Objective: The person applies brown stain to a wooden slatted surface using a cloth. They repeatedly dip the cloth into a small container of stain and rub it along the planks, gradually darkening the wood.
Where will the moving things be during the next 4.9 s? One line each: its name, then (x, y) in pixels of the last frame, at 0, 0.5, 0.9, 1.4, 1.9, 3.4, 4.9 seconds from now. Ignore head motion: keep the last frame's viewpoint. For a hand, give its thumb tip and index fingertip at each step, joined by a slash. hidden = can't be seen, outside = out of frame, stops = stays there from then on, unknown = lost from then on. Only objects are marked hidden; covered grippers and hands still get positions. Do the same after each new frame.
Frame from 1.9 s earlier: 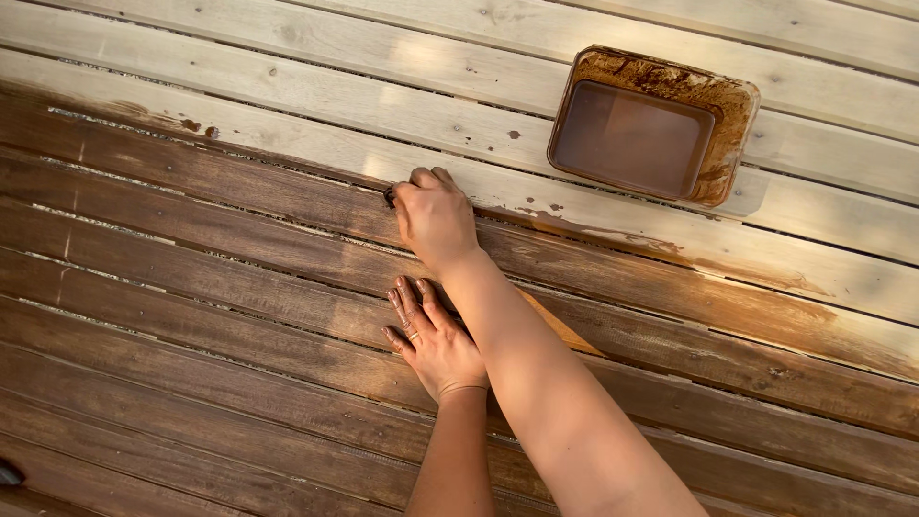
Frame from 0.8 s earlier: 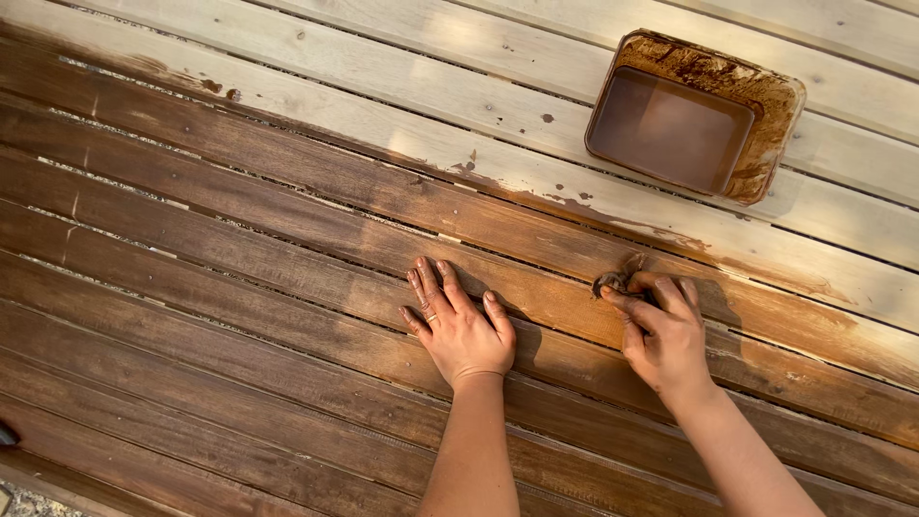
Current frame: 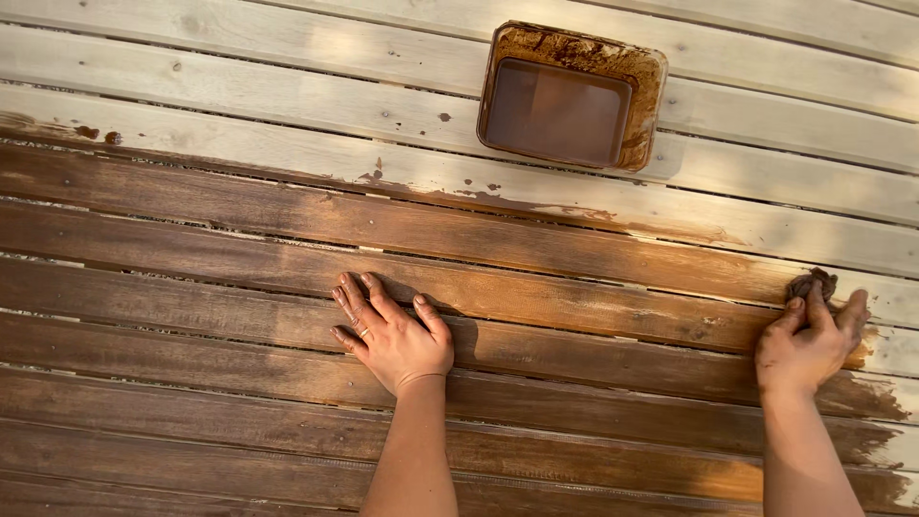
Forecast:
stain-soaked cloth: (811, 287) (605, 270) (586, 292) (664, 311) (735, 316) (688, 188) (657, 239)
left hand: (417, 298)/(360, 274) (408, 296)/(349, 272) (405, 296)/(348, 271) (406, 295)/(349, 270) (397, 291)/(344, 265) (545, 288)/(521, 243) (541, 283)/(515, 238)
right hand: (788, 301)/(803, 274) (626, 316)/(602, 281) (582, 323)/(587, 294) (655, 340)/(646, 309) (740, 350)/(728, 320) (693, 215)/(700, 200) (666, 261)/(660, 244)

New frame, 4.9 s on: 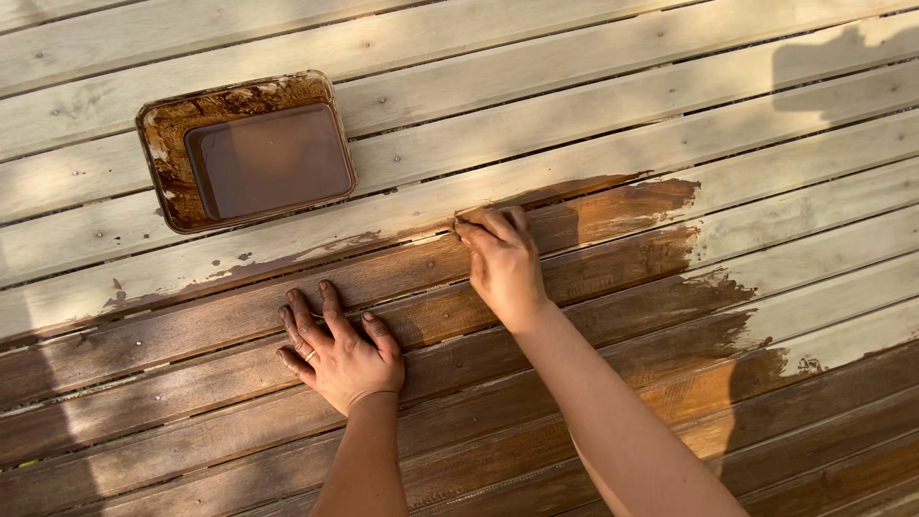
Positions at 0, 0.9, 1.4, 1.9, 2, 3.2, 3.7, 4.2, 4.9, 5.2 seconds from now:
stain-soaked cloth: (464, 223) (699, 214) (719, 216) (373, 299) (439, 284) (654, 156) (476, 175) (467, 184) (587, 136) (509, 101)
rectangular plastic stain container: (247, 152) (247, 152) (247, 152) (247, 152) (247, 152) (247, 152) (247, 152) (247, 152) (252, 151) (283, 122)
left hand: (365, 314)/(323, 282) (366, 315)/(323, 283) (366, 315)/(326, 283) (364, 321)/(320, 284) (363, 324)/(319, 283) (375, 326)/(327, 283) (375, 323)/(329, 282) (383, 319)/(334, 278) (212, 218)/(187, 205) (262, 193)/(246, 183)
right hand: (481, 239)/(468, 227) (695, 232)/(683, 214) (719, 233)/(703, 217) (401, 317)/(383, 310) (467, 298)/(443, 295) (656, 154)/(653, 145) (495, 185)/(489, 180) (481, 194)/(478, 190) (582, 169)/(586, 132) (498, 123)/(491, 94)

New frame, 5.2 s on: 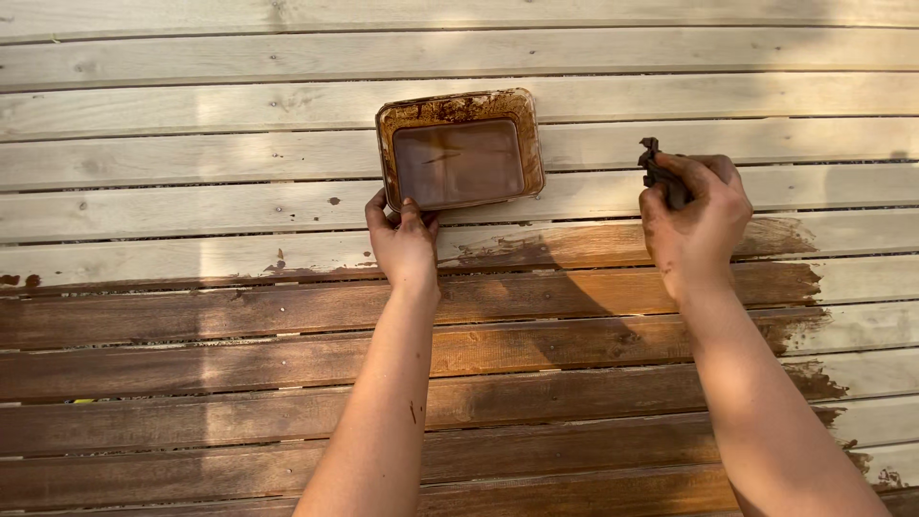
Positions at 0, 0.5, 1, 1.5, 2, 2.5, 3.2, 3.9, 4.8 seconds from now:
stain-soaked cloth: (659, 171) (527, 115) (628, 234) (781, 214) (819, 242) (623, 224) (454, 235) (554, 262) (460, 269)
rectangular plastic stain container: (459, 149) (480, 130) stops
left hand: (408, 203)/(393, 191) (419, 217)/(388, 192) (451, 330)/(420, 293) stops
right hand: (642, 187)/(643, 162) (544, 134)/(535, 116) (636, 258)/(622, 245) (769, 241)/(768, 207) (803, 263)/(803, 231) (658, 246)/(621, 216) (497, 246)/(475, 235) (562, 275)/(564, 261) (483, 296)/(471, 284)

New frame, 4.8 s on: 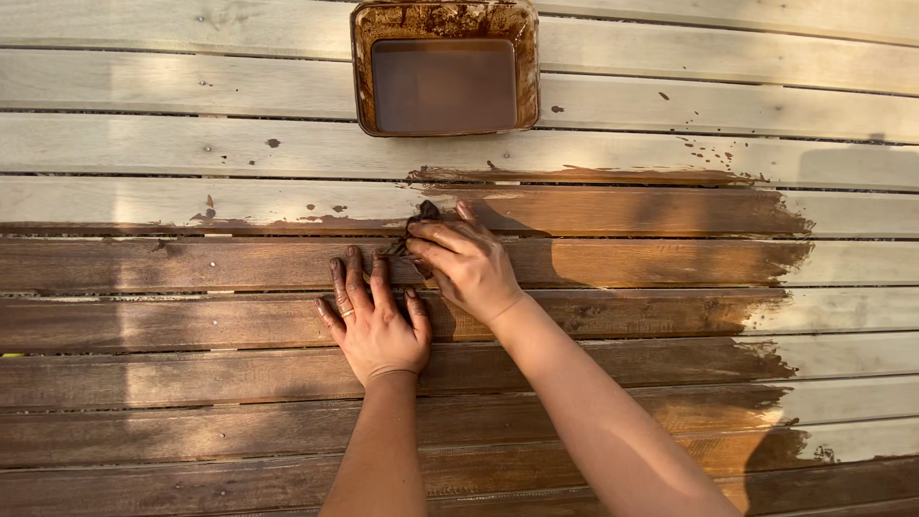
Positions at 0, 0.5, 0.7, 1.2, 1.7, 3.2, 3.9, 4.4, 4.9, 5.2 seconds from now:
stain-soaked cloth: (419, 230) (728, 233) (683, 243) (667, 284) (438, 264) (331, 171) (471, 85) (381, 205) (481, 184) (226, 197)
left hand: (410, 293)/(375, 253) (410, 292)/(380, 254) (409, 291)/(378, 253) (409, 292)/(379, 252) (399, 298)/(371, 253) (182, 283)/(134, 247) (195, 288)/(152, 255) (198, 287)/(156, 254) (196, 287)/(149, 250) (183, 283)/(137, 249)
right hand: (443, 260)/(430, 246) (732, 240)/(743, 231) (706, 256)/(722, 241) (692, 292)/(692, 280) (470, 289)/(468, 268) (353, 202)/(349, 179) (489, 125)/(482, 98) (403, 219)/(389, 192) (477, 221)/(478, 191) (274, 230)/(244, 209)

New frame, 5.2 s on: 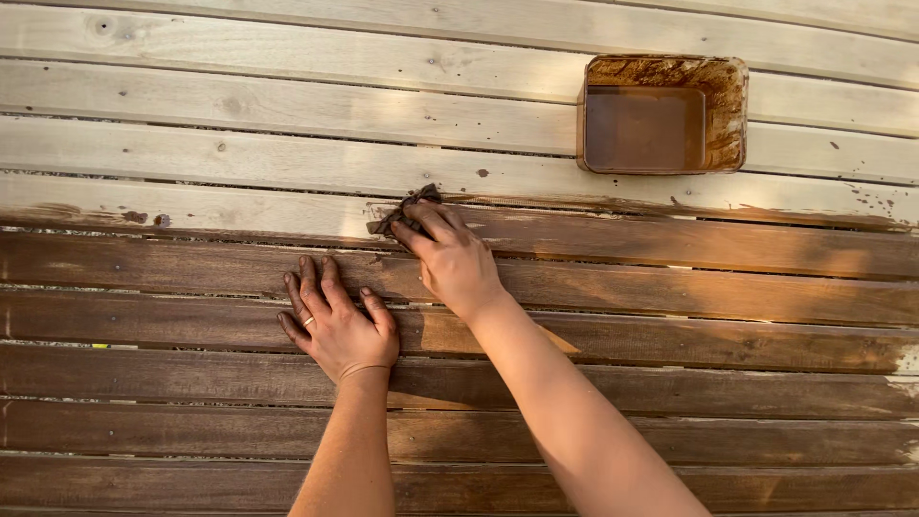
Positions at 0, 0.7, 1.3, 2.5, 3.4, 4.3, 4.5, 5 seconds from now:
stain-soaked cloth: (404, 214) (355, 207) (758, 256) (426, 233) (651, 132) (274, 214) (369, 224) (296, 225)
left hand: (364, 292)/(325, 258) (364, 293)/(322, 258) (377, 296)/(336, 259) (172, 280)/(146, 245) stops
right hand: (440, 247)/(418, 226) (386, 243)/(369, 209) (742, 278)/(748, 249) (407, 245)/(420, 221) (644, 133)/(655, 117) (303, 254)/(267, 218) (374, 263)/(348, 227) (314, 268)/(291, 240)

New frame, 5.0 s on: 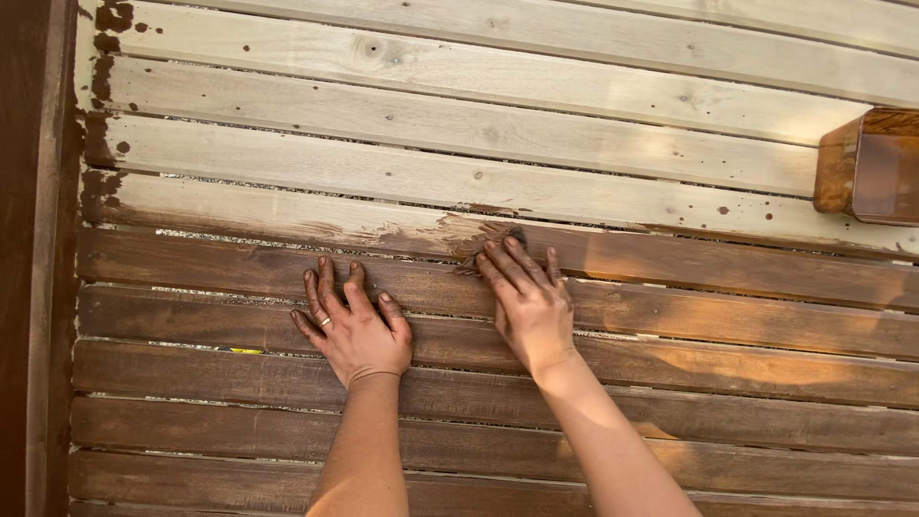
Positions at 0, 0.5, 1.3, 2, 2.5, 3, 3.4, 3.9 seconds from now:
stain-soaked cloth: (498, 247) (395, 205) (400, 203) (294, 214) (445, 210) (168, 163) (432, 187) (249, 163)
left hand: (380, 296)/(356, 265) (383, 294)/(359, 265) (363, 298)/(341, 269) (262, 289)/(213, 260) (262, 293)/(203, 267) stops
right hand: (513, 290)/(495, 261) (420, 231)/(408, 220) (408, 241)/(399, 212) (316, 232)/(297, 218) (451, 227)/(426, 206) (201, 176)/(184, 161) (430, 205)/(421, 190) (275, 188)/(254, 174)

